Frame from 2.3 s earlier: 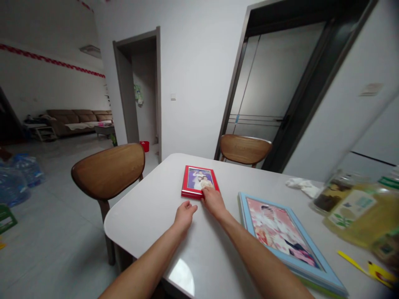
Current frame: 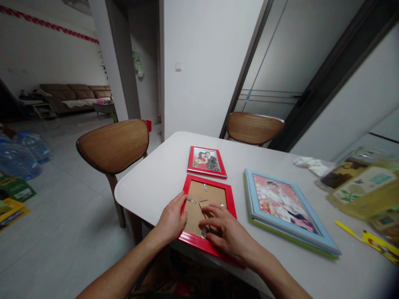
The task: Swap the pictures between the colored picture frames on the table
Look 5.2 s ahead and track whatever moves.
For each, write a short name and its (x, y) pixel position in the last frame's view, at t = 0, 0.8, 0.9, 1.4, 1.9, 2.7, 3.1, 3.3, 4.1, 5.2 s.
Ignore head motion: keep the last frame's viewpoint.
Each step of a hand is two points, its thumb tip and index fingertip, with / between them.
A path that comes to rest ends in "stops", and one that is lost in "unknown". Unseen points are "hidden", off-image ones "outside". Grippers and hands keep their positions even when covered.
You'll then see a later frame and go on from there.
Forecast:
red picture frame: (208, 214) (209, 216) (209, 215) (210, 218) (212, 216) (210, 215) (212, 218) (216, 212) (214, 215) (215, 218)
brown backing board with clips: (206, 212) (206, 212) (206, 212) (206, 212) (209, 212) (163, 199) (163, 202) (150, 200) stops
purple wedding photo with cream card: hidden hidden hidden hidden hidden (211, 212) (211, 214) (214, 208) (179, 202) (181, 199)
right hand: (210, 229)/(200, 224) (193, 198)/(192, 201) (195, 196)/(194, 197) (207, 191)/(205, 185) (214, 215)/(211, 200) (233, 218)/(233, 205) (236, 215)/(238, 197) (239, 209)/(243, 194) (236, 217)/(237, 207) (193, 196)/(188, 186)

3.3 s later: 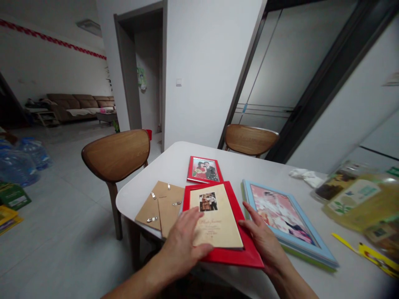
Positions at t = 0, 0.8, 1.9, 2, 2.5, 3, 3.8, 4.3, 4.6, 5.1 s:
brown backing board with clips: (163, 208) (163, 208) (163, 208) (163, 208) (163, 208) (163, 208) (162, 206) (200, 214) (212, 218) (212, 216)
purple wedding photo with cream card: (214, 217) (180, 211) (182, 207) (184, 201) (215, 217) (214, 222) (213, 223) (213, 223) hidden hidden
left hand: (204, 240)/(201, 212) (159, 219)/(159, 203) (185, 233)/(195, 209) (186, 221)/(195, 200) (195, 215)/(190, 197) (197, 244)/(197, 220) (147, 231)/(152, 208) (190, 242)/(190, 215) (206, 249)/(205, 227) (211, 262)/(206, 238)
right hand: (237, 218)/(241, 204) (235, 227)/(236, 217) (193, 204)/(189, 194) (197, 196)/(193, 188) (226, 211)/(221, 199) (227, 209)/(220, 201) (158, 232)/(164, 215) (214, 238)/(206, 221) (227, 244)/(221, 229) (215, 246)/(208, 232)

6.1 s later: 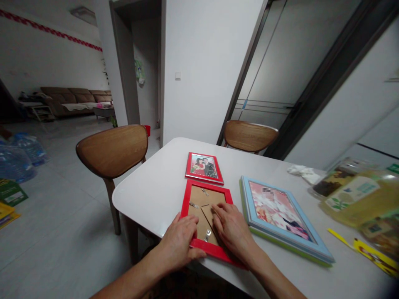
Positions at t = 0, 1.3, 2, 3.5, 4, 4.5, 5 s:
red picture frame: (209, 218) (209, 224) (238, 201) (283, 211) stops
red picture frame: (204, 167) (204, 167) (204, 167) (201, 190) (203, 208) (197, 205) (202, 209)
brown backing board with clips: (207, 214) (206, 222) (212, 180) hidden hidden hidden hidden
purple wedding photo with cream card: hidden hidden (240, 196) (282, 209) stops
white-backed photo of couple in red and black: (204, 166) (204, 166) (204, 166) (202, 188) (202, 204) hidden hidden
left hand: (205, 260)/(200, 236) (207, 269)/(201, 235) (239, 227)/(220, 207) (208, 228)/(202, 203) (208, 244)/(205, 231) (182, 224)/(174, 199) (185, 236)/(179, 211)
right hand: (215, 213)/(210, 210) (204, 187)/(206, 190) (237, 209)/(229, 207) (223, 210)/(222, 199) (229, 210)/(229, 198) (203, 219)/(202, 206) (206, 225)/(202, 212)

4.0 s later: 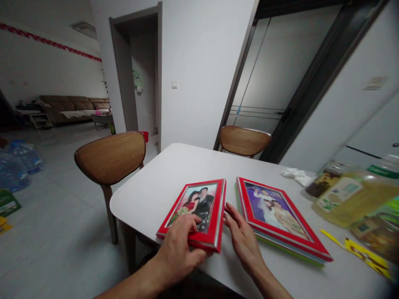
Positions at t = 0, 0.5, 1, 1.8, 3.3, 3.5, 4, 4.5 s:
brown backing board with clips: hidden (192, 207) (196, 213) (196, 213) (196, 213) (195, 204) (196, 198) (157, 198)
left hand: (203, 247)/(200, 234) (178, 228)/(170, 204) (182, 241)/(176, 216) (192, 250)/(187, 234) (194, 247)/(187, 232) (193, 239)/(188, 226) (186, 211)/(183, 195) (149, 199)/(151, 198)
right hand: (224, 214)/(224, 202) (199, 224)/(198, 210) (202, 229)/(198, 217) (215, 214)/(211, 214) (197, 195)/(196, 189) (198, 208)/(201, 200) (202, 203)/(202, 197) (214, 212)/(215, 204)

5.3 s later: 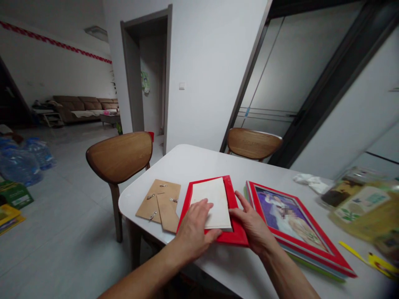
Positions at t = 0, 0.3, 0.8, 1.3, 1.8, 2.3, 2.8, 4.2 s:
red picture frame: (212, 209) (215, 209) (210, 220) stops
brown backing board with clips: (161, 203) (161, 203) (161, 203) (161, 203) (161, 203) (161, 203) (160, 202) (175, 193)
white-backed photo of couple in red and black: (209, 204) (200, 188) (180, 206) (183, 206) (191, 183) (214, 215) (208, 215) (206, 213)
left hand: (216, 232)/(213, 205) (199, 209)/(205, 190) (165, 213)/(165, 201) (178, 229)/(183, 210) (186, 199)/(190, 191) (178, 212)/(178, 196) (166, 226)/(163, 207) (161, 209)/(172, 199)
right hand: (228, 207)/(236, 192) (226, 207)/(234, 193) (231, 224)/(230, 215) unknown

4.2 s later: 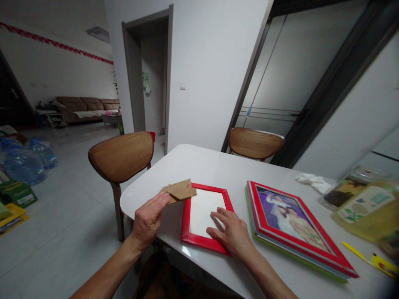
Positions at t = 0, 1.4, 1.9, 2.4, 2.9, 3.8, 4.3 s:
red picture frame: (209, 215) (207, 208) (207, 209) (208, 210) (207, 210) (208, 212) (253, 196)
brown backing board with clips: (176, 192) (206, 207) (206, 208) (206, 208) (206, 208) (207, 210) hidden
left hand: (162, 208)/(173, 199) (204, 239)/(201, 215) (202, 240)/(202, 217) (202, 239)/(202, 221) (202, 238)/(200, 227) (203, 241)/(198, 221) (250, 217)/(228, 194)
right hand: (213, 224)/(213, 212) (207, 231)/(201, 221) (219, 213)/(216, 206) (216, 209)/(212, 205) (193, 200)/(193, 203) (215, 182)/(214, 184) (248, 201)/(240, 198)

